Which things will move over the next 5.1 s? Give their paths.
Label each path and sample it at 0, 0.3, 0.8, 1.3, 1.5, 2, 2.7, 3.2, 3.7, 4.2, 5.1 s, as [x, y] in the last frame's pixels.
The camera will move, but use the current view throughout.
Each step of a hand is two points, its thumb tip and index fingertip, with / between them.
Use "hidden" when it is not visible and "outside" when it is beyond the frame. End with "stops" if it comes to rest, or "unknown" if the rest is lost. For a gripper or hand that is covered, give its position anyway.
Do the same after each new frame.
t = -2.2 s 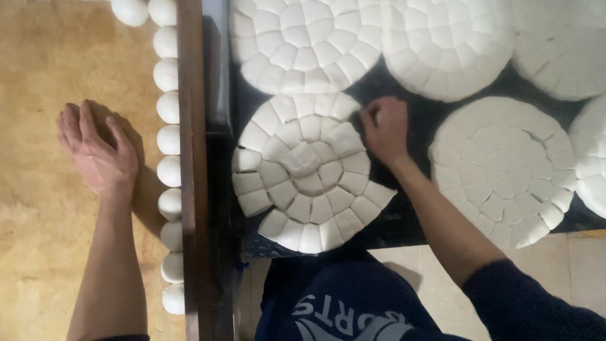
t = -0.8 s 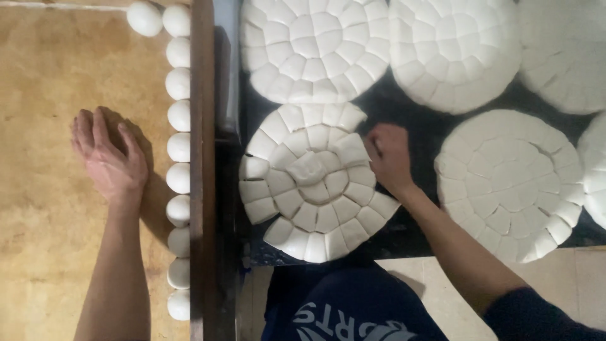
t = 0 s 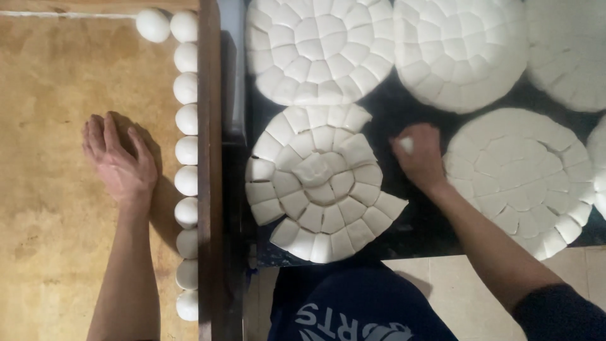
white dough piece: [407, 145] [402, 154] [400, 116] [402, 153] [407, 124] [246, 59] [116, 28] stops
white dough piece: [357, 151] [357, 151] [357, 151] [357, 151] [357, 151] [357, 151] [357, 151] [354, 153] [385, 138] [405, 165] [387, 128]
left hand: [129, 128]/[106, 114] [129, 128]/[107, 113] [128, 128]/[107, 112] [128, 130]/[107, 115] [129, 129]/[104, 114] [118, 131]/[93, 115] [119, 130]/[92, 113] [128, 129]/[106, 113] stops
right hand: [393, 140]/[402, 139] [386, 153]/[392, 149] [386, 107]/[393, 106] [389, 152]/[394, 147] [391, 120]/[399, 115] [227, 82]/[220, 45] [215, 53]/[206, 40] [344, 162]/[345, 152] [372, 136]/[380, 137] [393, 164]/[398, 160] [370, 123]/[376, 123]

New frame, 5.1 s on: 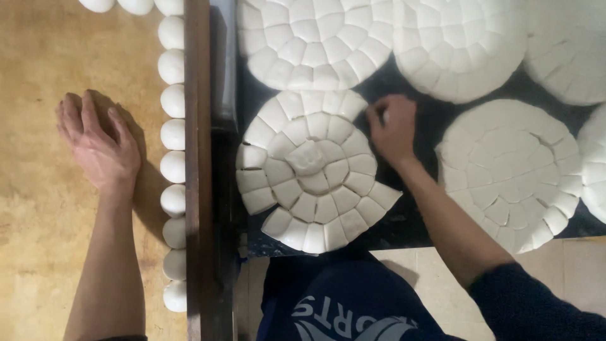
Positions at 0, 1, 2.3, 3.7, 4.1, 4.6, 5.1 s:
white dough piece: [385, 117] [385, 111] [156, 26] [137, 28] stops
white dough piece: [307, 157] [307, 157] [307, 157] [405, 132] [410, 125] [385, 113] [396, 147]
left hand: [109, 109]/[87, 91] [108, 109]/[87, 92] [91, 112]/[64, 95] [110, 112]/[87, 95] [106, 111]/[83, 93] stops
right hand: [369, 110]/[375, 110] [372, 104]/[377, 103] [141, 52]/[114, 2] [390, 131]/[407, 119] [397, 119]/[407, 118] [370, 106]/[376, 104] [381, 147]/[387, 143]

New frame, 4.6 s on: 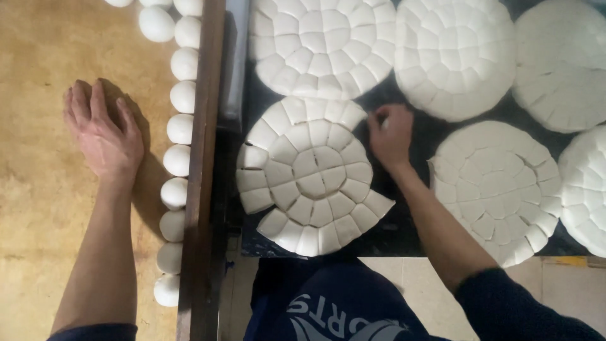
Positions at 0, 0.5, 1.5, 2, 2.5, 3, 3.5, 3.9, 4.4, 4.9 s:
white dough piece: [385, 123] [394, 157] [394, 152] [399, 119] [272, 73] [153, 55] stops
white dough piece: [353, 115] [353, 115] [353, 115] [353, 115] [351, 114] [348, 114] [346, 113] [437, 120] [388, 164] [403, 126]
left hand: [119, 99]/[96, 81] [118, 98]/[98, 80] [118, 98]/[99, 79] [114, 95]/[92, 78] [106, 104]/[82, 83] [106, 103]/[83, 82] [123, 104]/[100, 83] [119, 101]/[100, 82] stops
right hand: [373, 115]/[378, 114] [381, 155]/[387, 151] [382, 149]/[390, 145] [389, 110]/[393, 112] [254, 94]/[252, 60] [157, 50]/[146, 5] [333, 121]/[351, 110] [428, 115]/[449, 106] [381, 163]/[380, 159] [391, 117]/[397, 117]

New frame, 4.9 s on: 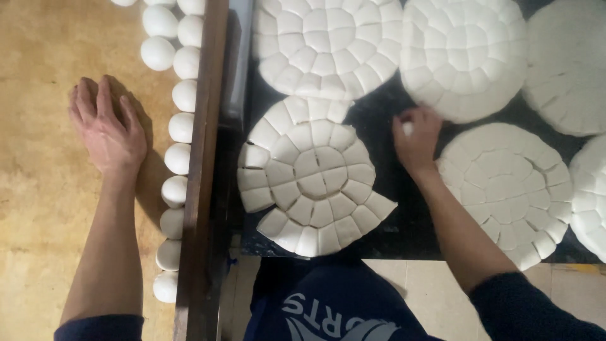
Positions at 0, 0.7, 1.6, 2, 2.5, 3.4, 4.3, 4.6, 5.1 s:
white dough piece: [408, 128] [409, 129] [382, 148] [386, 145] [394, 102] [237, 86] [152, 85] stops
white dough piece: [381, 205] [381, 205] [381, 205] [381, 205] [381, 205] [381, 205] [379, 206] [402, 203] [402, 123]
left hand: [121, 98]/[104, 78] [121, 99]/[102, 79] [118, 97]/[102, 76] [119, 97]/[102, 78] [116, 98]/[101, 78] [107, 102]/[87, 83] [116, 97]/[98, 81] [119, 102]/[110, 85] [119, 103]/[107, 82]
right hand: [396, 119]/[402, 119] [398, 119]/[405, 122] [369, 145]/[371, 146] [373, 144]/[378, 140] [383, 91]/[388, 94] [220, 114]/[212, 78] [371, 196]/[380, 208] [400, 203]/[411, 195] [391, 108]/[403, 112]

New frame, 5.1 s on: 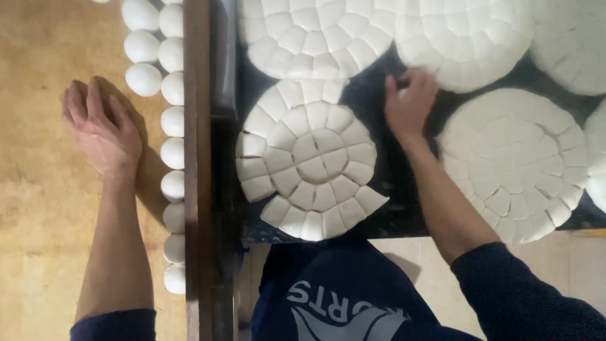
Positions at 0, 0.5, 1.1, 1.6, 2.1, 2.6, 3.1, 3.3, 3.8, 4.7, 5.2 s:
white dough piece: [402, 93] [387, 140] [391, 90] [390, 131] [399, 85] [375, 113] [407, 101] [396, 108] [182, 104] [140, 111] [140, 111]
white dough piece: [371, 199] [371, 199] [371, 199] [371, 199] [371, 199] [371, 199] [371, 199] [371, 199] [371, 199] [365, 197] [439, 155]
left hand: [110, 99]/[95, 79] [108, 99]/[93, 80] [108, 101]/[93, 79] [108, 96]/[91, 78] [107, 98]/[91, 78] [104, 95]/[88, 77] [102, 98]/[88, 80] [94, 104]/[73, 88] [52, 111]/[35, 96] [88, 101]/[76, 83] [129, 163]/[103, 147]
right hand: [390, 77]/[402, 81] [375, 133]/[379, 140] [377, 80]/[384, 78] [377, 127]/[381, 126] [388, 72]/[392, 74] [360, 108]/[364, 111] [396, 96]/[402, 94] [377, 111]/[388, 98] [154, 141]/[132, 97] [354, 194]/[372, 199] [456, 146]/[442, 144]

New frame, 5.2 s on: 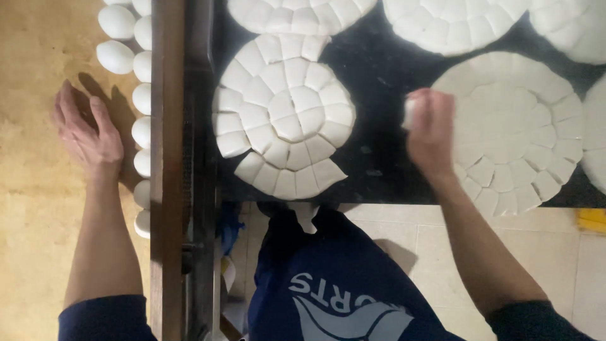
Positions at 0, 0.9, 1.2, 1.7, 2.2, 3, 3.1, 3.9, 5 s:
white dough piece: [412, 113] [380, 178] [368, 189] [386, 134] [353, 175] [373, 166] [390, 128] [84, 91] [107, 87]
white dough piece: [329, 173] [329, 173] [329, 173] [329, 173] [329, 173] [329, 173] [329, 173] hidden [374, 177]
left hand: [93, 97]/[68, 81] [72, 103]/[71, 87] [70, 103]/[70, 86] [71, 103]/[72, 87] [68, 103]/[69, 87] [66, 103]/[62, 86] [64, 103]/[60, 85] [34, 125]/[15, 108] [62, 117]/[43, 101]
right hand: [423, 98]/[412, 99] [363, 174]/[374, 171] [355, 186]/[354, 184] [371, 121]/[377, 124] [339, 171]/[340, 173] [361, 156]/[368, 153] [379, 117]/[383, 118] [84, 106]/[38, 76] [376, 170]/[409, 141]

